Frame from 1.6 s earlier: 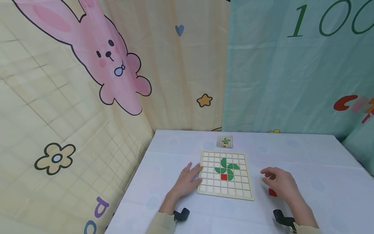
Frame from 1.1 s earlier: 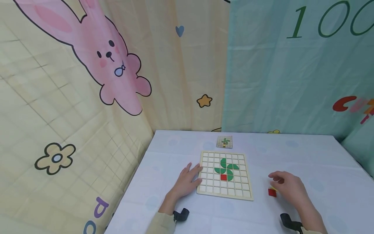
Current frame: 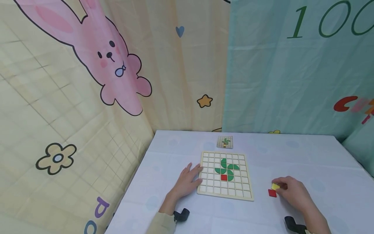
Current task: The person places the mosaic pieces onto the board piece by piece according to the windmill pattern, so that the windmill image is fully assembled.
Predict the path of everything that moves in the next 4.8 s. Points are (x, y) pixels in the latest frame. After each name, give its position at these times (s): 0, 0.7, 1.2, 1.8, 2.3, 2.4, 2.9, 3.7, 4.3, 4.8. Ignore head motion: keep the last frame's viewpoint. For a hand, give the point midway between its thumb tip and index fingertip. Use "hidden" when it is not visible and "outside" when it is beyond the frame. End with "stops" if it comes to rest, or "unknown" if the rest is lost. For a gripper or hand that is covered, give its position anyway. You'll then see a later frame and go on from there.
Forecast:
yellow square mosaic tile: (275, 187) (275, 186) (274, 183) (264, 178) (250, 177) (248, 177) (238, 178) (225, 182) stops
right hand: (275, 188) (276, 188) (276, 184) (264, 177) (250, 176) (247, 177) (237, 177) (224, 183) (224, 186) (228, 181)

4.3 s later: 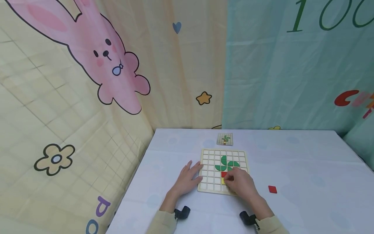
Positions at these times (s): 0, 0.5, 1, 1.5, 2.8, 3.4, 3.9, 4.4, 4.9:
red square mosaic tile: (272, 189) (272, 189) (272, 189) (272, 189) (272, 189) (273, 189) (273, 188) (268, 186) (261, 182)
right hand: (224, 184) (228, 179) (240, 177) (255, 178) (266, 189) (269, 191) (270, 191) (267, 187) (260, 183)

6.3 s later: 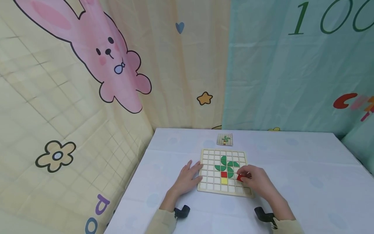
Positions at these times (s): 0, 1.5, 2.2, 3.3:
red square mosaic tile: (240, 177) (224, 185) stops
right hand: (238, 178) (222, 185) (222, 188) (227, 184)

